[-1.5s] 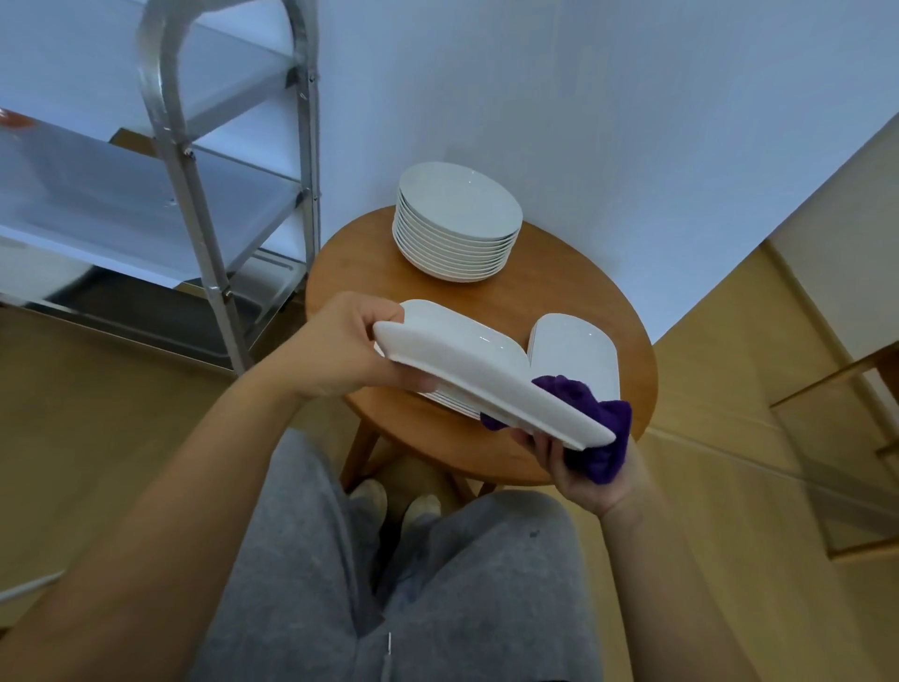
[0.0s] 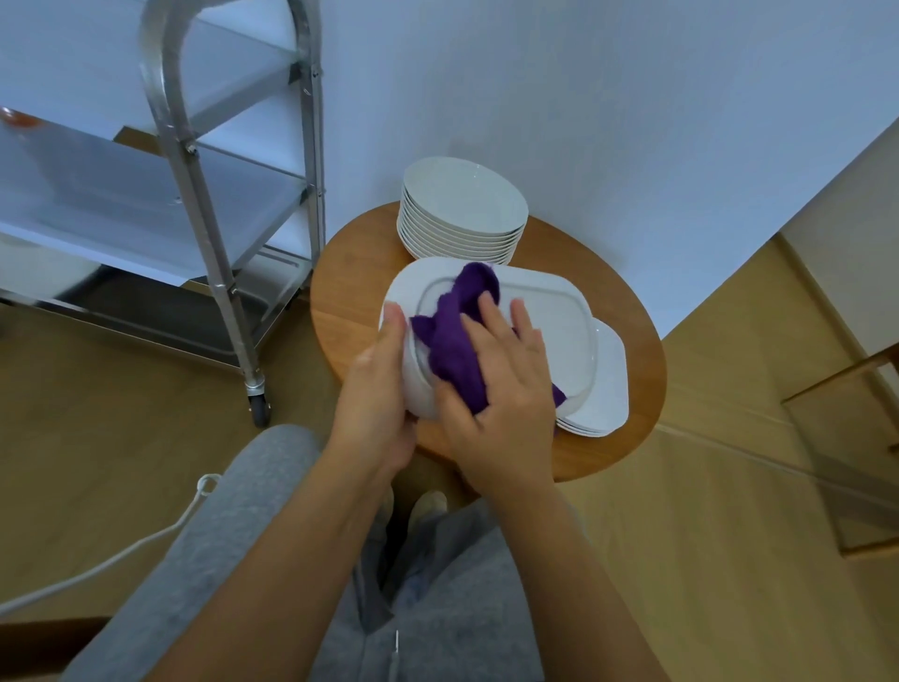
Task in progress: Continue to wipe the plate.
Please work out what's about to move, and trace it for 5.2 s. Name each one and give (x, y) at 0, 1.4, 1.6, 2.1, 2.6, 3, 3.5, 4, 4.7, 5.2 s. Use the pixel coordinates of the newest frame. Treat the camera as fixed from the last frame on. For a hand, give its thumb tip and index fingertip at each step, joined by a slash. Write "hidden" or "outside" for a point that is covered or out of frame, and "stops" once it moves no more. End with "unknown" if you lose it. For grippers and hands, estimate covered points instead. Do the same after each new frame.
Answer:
purple cloth: (461, 335) (598, 490) (616, 484) (612, 484) (610, 475) (557, 436) (522, 432) (565, 387) (460, 364) (439, 388)
white oblong plate: (492, 337) (601, 357) (617, 353) (615, 356) (615, 355) (592, 354) stops
white oblong plate: hidden (455, 350) (455, 350) (455, 350) (455, 350) (455, 350) (457, 347) (464, 367) (501, 398) (510, 385)
left hand: (401, 303)/(453, 312) (531, 374)/(531, 388) (549, 371)/(545, 378) (549, 391)/(537, 362) (549, 379)/(540, 372) (420, 336)/(402, 314) (389, 320)/(392, 318) (384, 313)/(400, 339) (394, 327)/(434, 356) (375, 336)/(421, 365)
right hand: (438, 363)/(465, 309) (607, 420)/(590, 431) (626, 411)/(619, 438) (621, 412)/(626, 436) (624, 406)/(630, 427) (543, 379)/(573, 379) (516, 379)/(550, 375) (585, 352)/(612, 344) (419, 342)/(440, 301) (392, 410)/(393, 377)

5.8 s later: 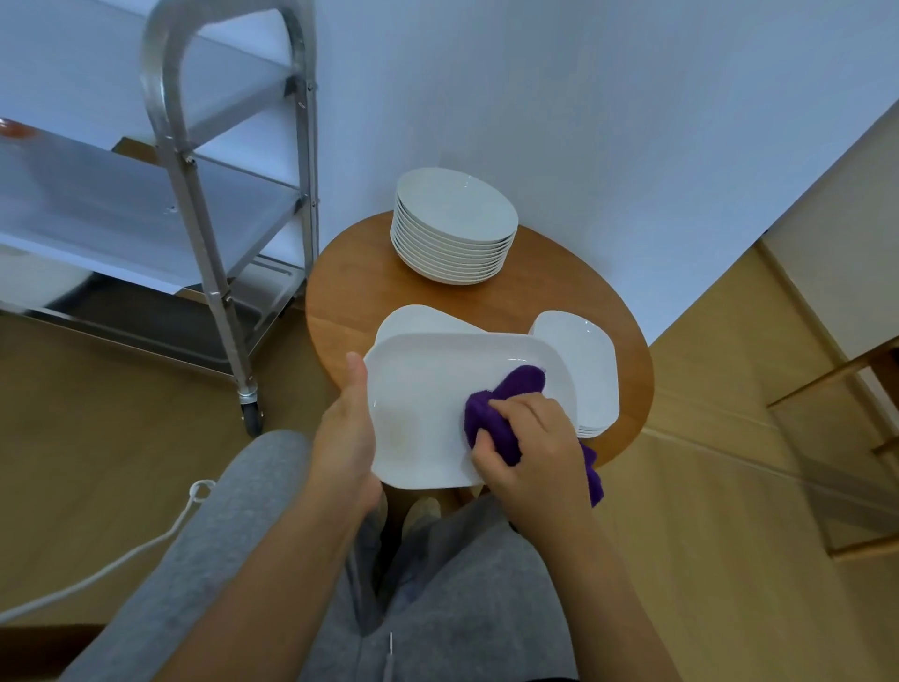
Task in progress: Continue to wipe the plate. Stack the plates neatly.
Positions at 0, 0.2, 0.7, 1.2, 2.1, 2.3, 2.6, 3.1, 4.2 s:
purple cloth: (508, 415) (463, 360) (467, 437) (532, 421) (551, 377) (533, 348) (506, 378) (541, 410) (575, 352)
white oblong plate: (468, 409) (508, 433) (498, 487) (450, 431) (492, 391) (482, 388) (472, 353) (472, 338) (499, 362)
left hand: (352, 344)/(391, 366) (389, 348)/(425, 356) (412, 374)/(436, 412) (347, 338)/(381, 383) (388, 358)/(429, 362) (445, 328)/(456, 347) (421, 309)/(434, 323) (401, 295)/(424, 280) (440, 295)/(460, 321)
right hand: (478, 434)/(489, 403) (446, 361)/(470, 315) (424, 420)/(417, 349) (501, 410)/(507, 365) (553, 338)/(587, 340) (523, 307)/(561, 301) (498, 335)/(538, 333) (522, 394)/(527, 378) (569, 326)/(598, 318)

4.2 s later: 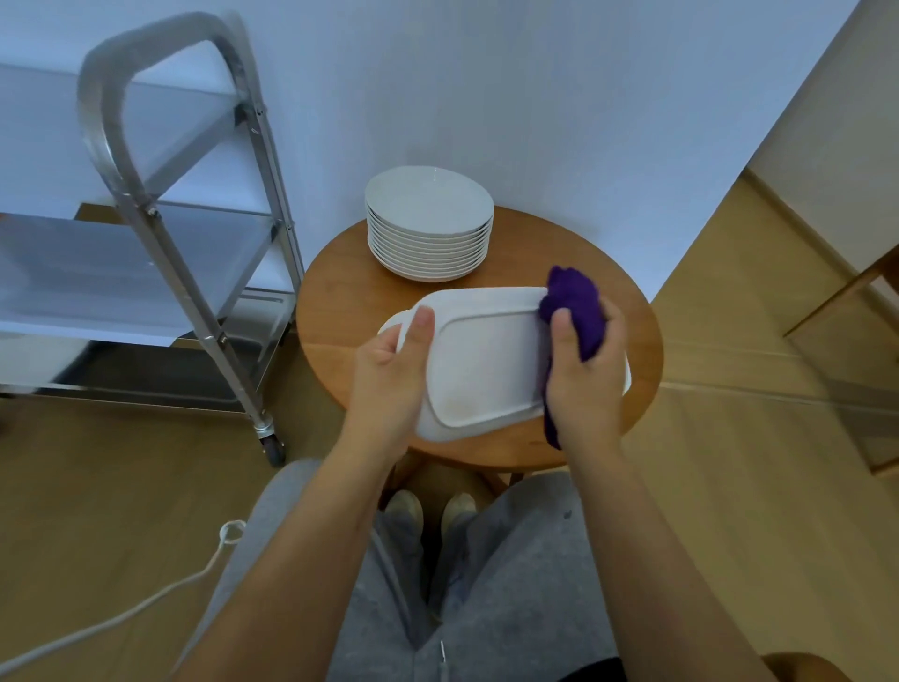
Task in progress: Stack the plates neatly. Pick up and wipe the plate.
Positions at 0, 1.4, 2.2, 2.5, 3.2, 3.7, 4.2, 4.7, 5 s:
purple cloth: (572, 330) (600, 449) (671, 340) (637, 351) (661, 394) (635, 395) (582, 380) (539, 394) (530, 395)
white oblong plate: (494, 360) (557, 344) (610, 387) (613, 402) (582, 342) stops
left hand: (423, 303)/(448, 324) (604, 399)/(569, 353) (562, 367)/(573, 369) (580, 382)/(589, 392) (541, 348)/(534, 346) (528, 362)/(512, 326) (392, 331)/(367, 328) (374, 342)/(370, 348) (365, 327)/(361, 325)
right hand: (560, 306)/(589, 291) (586, 370)/(581, 372) (648, 326)/(662, 294) (627, 341)/(633, 319) (662, 357)/(669, 348) (633, 358)/(647, 346) (572, 336)/(591, 315) (526, 352)/(547, 330) (522, 351)/(545, 331)

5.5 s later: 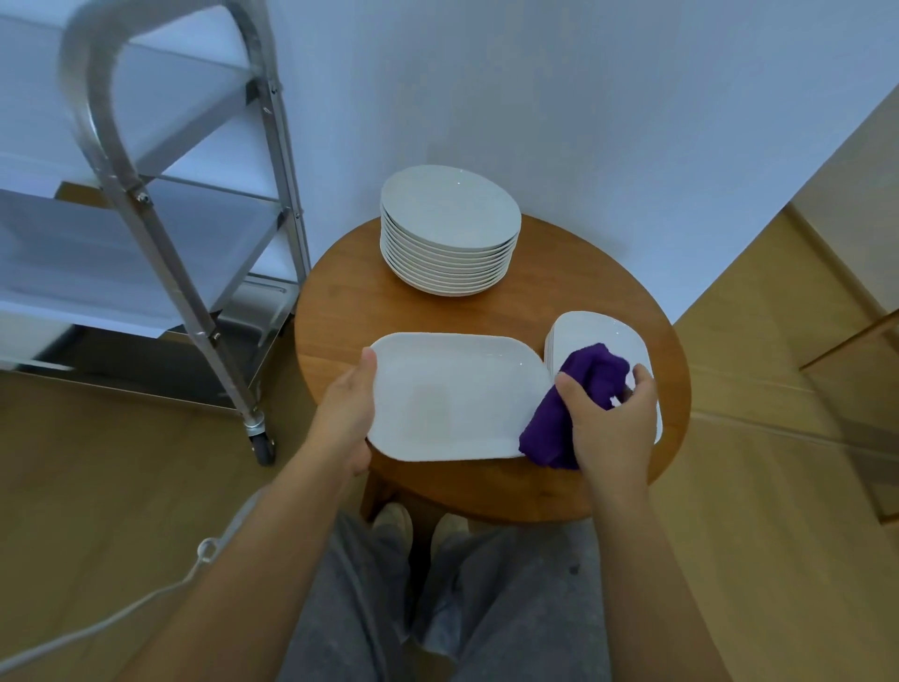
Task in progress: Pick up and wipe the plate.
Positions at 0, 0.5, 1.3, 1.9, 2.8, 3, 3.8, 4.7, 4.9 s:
purple cloth: (573, 405) (532, 401) (469, 437) (477, 432) (515, 468) (513, 436) (529, 437) (630, 457) (597, 446)
white oblong plate: (458, 397) (501, 431) (483, 399) (516, 398) (475, 386) (518, 383) (516, 391) (487, 467) (497, 465)
left hand: (366, 342)/(389, 356) (398, 356)/(424, 370) (366, 311)/(407, 336) (414, 293)/(443, 332) (430, 343)/(448, 351) (458, 358)/(465, 365) (430, 383)/(418, 355) (387, 378)/(439, 383) (423, 375)/(457, 378)
right hand: (562, 373)/(628, 352) (481, 380)/(528, 320) (443, 531)/(430, 427) (462, 453)/(463, 406) (508, 502)/(503, 449) (480, 471)/(504, 420) (532, 469)/(525, 414) (607, 391)/(584, 383) (603, 376)/(589, 363)

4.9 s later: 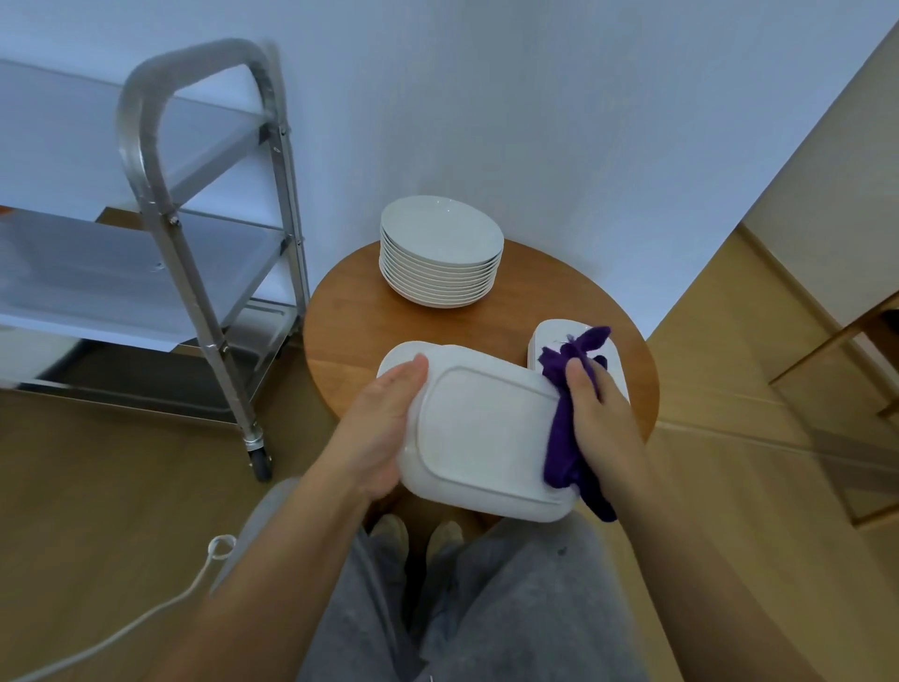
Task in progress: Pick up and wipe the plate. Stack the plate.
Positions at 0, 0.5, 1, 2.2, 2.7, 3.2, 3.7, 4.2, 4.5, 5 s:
purple cloth: (572, 419) (471, 351) (535, 388) (630, 438) (653, 443) (645, 433) (554, 403) (522, 415) (518, 422) (514, 413)
white oblong plate: (489, 433) (510, 425) (476, 394) (568, 389) (590, 375) stops
white oblong plate: (402, 357) (402, 357) (402, 357) (402, 357) (402, 357) (402, 357) (402, 357) (460, 353) (456, 347) (451, 332)
left hand: (426, 355)/(453, 362) (445, 368)/(471, 366) (397, 333)/(422, 331) (512, 391)/(509, 394) (544, 388)/(526, 375) (543, 380)/(521, 373) (392, 378)/(375, 366) (372, 389)/(375, 375) (372, 389)/(377, 372) (387, 341)/(402, 359)
right hand: (574, 357)/(563, 352) (441, 354)/(454, 317) (526, 382)/(537, 350) (604, 419)/(629, 404) (639, 415)/(656, 408) (631, 415)/(652, 400) (534, 387)/(561, 362) (502, 401)/(528, 374) (503, 406)/(531, 381) (495, 386)/(547, 370)

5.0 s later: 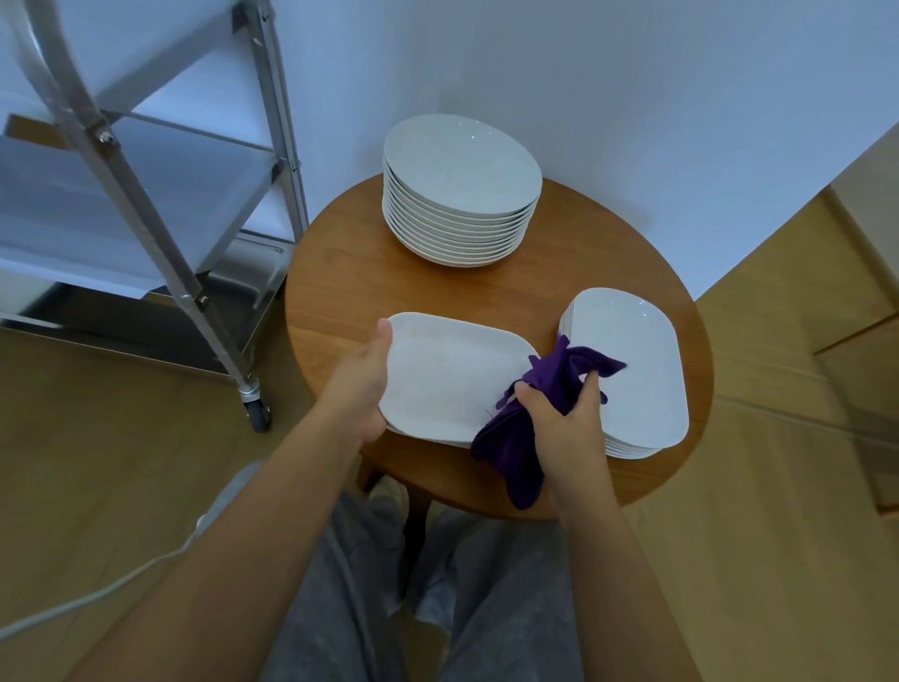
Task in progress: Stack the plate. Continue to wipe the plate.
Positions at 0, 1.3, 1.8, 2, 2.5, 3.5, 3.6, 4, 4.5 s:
purple cloth: (537, 415) (466, 419) (497, 428) (549, 414) (511, 419) (529, 506) (536, 488) (593, 486) (574, 418)
white oblong plate: (458, 378) (488, 374) (528, 395) (501, 384) (486, 348) (439, 504) (438, 494) (450, 412) (496, 469)
left hand: (382, 315)/(402, 337) (357, 317)/(415, 339) (398, 321)/(440, 365) (372, 274)/(428, 311) (392, 351)/(378, 327) (394, 482)/(462, 420) (400, 481)/(456, 414) (323, 298)/(424, 303) (443, 348)/(486, 350)
right hand: (517, 382)/(583, 361) (422, 507)/(442, 396) (435, 497)/(456, 405) (533, 448)/(559, 387) (506, 475)/(527, 403) (538, 533)/(526, 459) (553, 511)/(544, 436) (538, 556)/(539, 463) (537, 376)/(563, 341)

